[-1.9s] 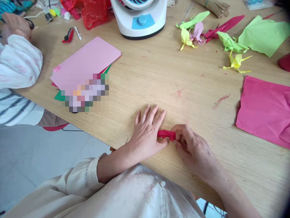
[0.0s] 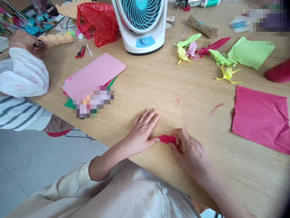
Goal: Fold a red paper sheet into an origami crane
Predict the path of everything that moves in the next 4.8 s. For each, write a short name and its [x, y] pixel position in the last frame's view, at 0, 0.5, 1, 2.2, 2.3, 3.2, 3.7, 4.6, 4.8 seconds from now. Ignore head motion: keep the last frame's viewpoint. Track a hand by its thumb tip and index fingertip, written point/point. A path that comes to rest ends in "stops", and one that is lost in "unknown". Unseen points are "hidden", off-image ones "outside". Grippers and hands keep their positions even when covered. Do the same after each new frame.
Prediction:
red folded origami paper: [167, 139] [167, 140] [168, 139] [170, 140] [170, 141] [169, 141] [170, 142] [170, 132] [168, 134]
left hand: [159, 138]/[162, 116] [154, 137]/[160, 117] [160, 137]/[163, 118] [160, 139]/[165, 127] [162, 140]/[165, 132] [166, 140]/[166, 138] [163, 141]/[162, 142] [165, 128]/[172, 129] [164, 135]/[162, 134]
right hand: [175, 143]/[173, 140] [174, 143]/[173, 141] [175, 143]/[173, 140] [176, 142]/[174, 141] [177, 141]/[175, 142] [175, 142]/[174, 143] [176, 140]/[174, 139] [188, 139]/[179, 136] [187, 144]/[178, 140]

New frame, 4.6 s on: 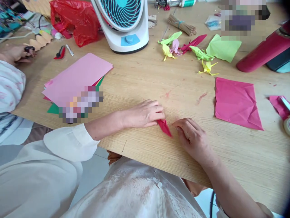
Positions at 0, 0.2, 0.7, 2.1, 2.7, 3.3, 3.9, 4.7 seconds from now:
red folded origami paper: [162, 125] [161, 127] [162, 128] [167, 130] [168, 131] [169, 131] stops
left hand: [158, 122]/[164, 122] [158, 129]/[156, 128] [157, 130]/[164, 127] [163, 132]/[164, 134] [165, 129]/[163, 132] [166, 129]/[163, 133] [167, 131]/[168, 134] [167, 130]/[169, 132]
right hand: [179, 128]/[171, 128] [179, 133]/[171, 131] [173, 134]/[169, 125] [176, 138]/[173, 138] [179, 137]/[176, 139] [178, 136]/[177, 139] stops

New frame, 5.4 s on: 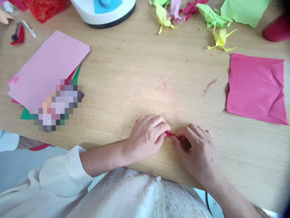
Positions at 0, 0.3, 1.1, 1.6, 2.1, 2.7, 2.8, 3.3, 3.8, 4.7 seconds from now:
right hand: [176, 137]/[178, 142] [177, 137]/[178, 142] [177, 154]/[170, 140] [175, 154]/[170, 138] [176, 154]/[172, 138] [176, 153]/[172, 138] [175, 153]/[173, 138] [176, 154]/[176, 137] [182, 153]/[185, 137] [172, 154]/[168, 140]

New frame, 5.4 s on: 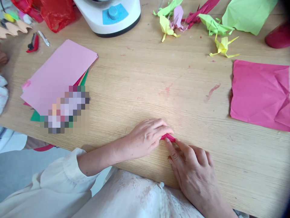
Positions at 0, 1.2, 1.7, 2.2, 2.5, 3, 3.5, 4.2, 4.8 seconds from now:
red folded origami paper: [166, 137] [167, 137] [166, 137] [167, 136] [167, 137] [168, 137] [168, 137] [161, 136] [161, 130]
left hand: [158, 136]/[171, 136] [161, 137]/[173, 133] [163, 137]/[173, 134] [165, 136]/[172, 133] [164, 136]/[172, 134] [164, 135]/[171, 134] [165, 136]/[173, 134] [153, 131]/[166, 128] [158, 132]/[162, 122]
right hand: [174, 157]/[168, 142] [172, 158]/[167, 142] [173, 158]/[171, 142] [174, 159]/[172, 144] [179, 161]/[177, 145] [183, 160]/[182, 143] [186, 160]/[183, 144] [170, 140]/[169, 135] [172, 139]/[168, 135]

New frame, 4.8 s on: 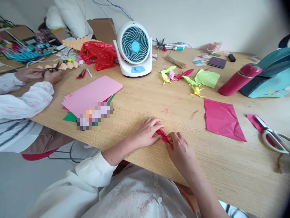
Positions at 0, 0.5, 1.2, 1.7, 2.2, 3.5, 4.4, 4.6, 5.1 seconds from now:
red folded origami paper: [163, 135] [165, 131] [170, 115] [171, 116] [170, 114] [168, 113] [165, 111] [166, 111] [168, 113]
left hand: [161, 136]/[164, 128] [162, 131]/[165, 130] [175, 119]/[171, 121] [177, 119]/[173, 121] [174, 114]/[169, 118] [173, 118]/[169, 120] [172, 112]/[167, 116] [173, 114]/[169, 116] [175, 116]/[169, 119]
right hand: [171, 143]/[168, 139] [171, 137]/[171, 140] [167, 123]/[170, 127] [168, 123]/[172, 129] [169, 122]/[172, 131] [167, 126]/[170, 133] [168, 126]/[171, 133] [167, 126]/[169, 131] [167, 126]/[172, 133]

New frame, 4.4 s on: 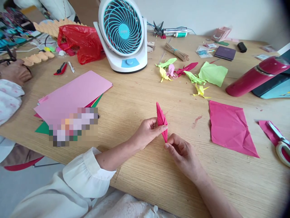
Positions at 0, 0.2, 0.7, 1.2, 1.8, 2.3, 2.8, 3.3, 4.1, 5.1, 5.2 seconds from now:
red folded origami paper: [162, 122] [163, 123] [165, 125] [165, 125] [171, 138] [170, 142] [174, 140] [172, 142] [170, 148] [172, 137] [171, 137]
left hand: [171, 126]/[165, 128] [172, 129]/[167, 130] [174, 132]/[167, 133] [173, 132]/[166, 134] [177, 148]/[166, 147] [173, 150]/[166, 149] [175, 146]/[165, 151] [172, 149]/[161, 152] [171, 154]/[159, 153] [175, 141]/[170, 144] [174, 140]/[167, 145]
right hand: [165, 143]/[170, 151] [164, 143]/[166, 149] [164, 144]/[170, 150] [163, 147]/[172, 153] [173, 138]/[173, 142] [168, 142]/[170, 144] [171, 140]/[174, 145] [171, 140]/[171, 145] [178, 134]/[174, 134] [173, 136]/[173, 139] [172, 137]/[173, 139]

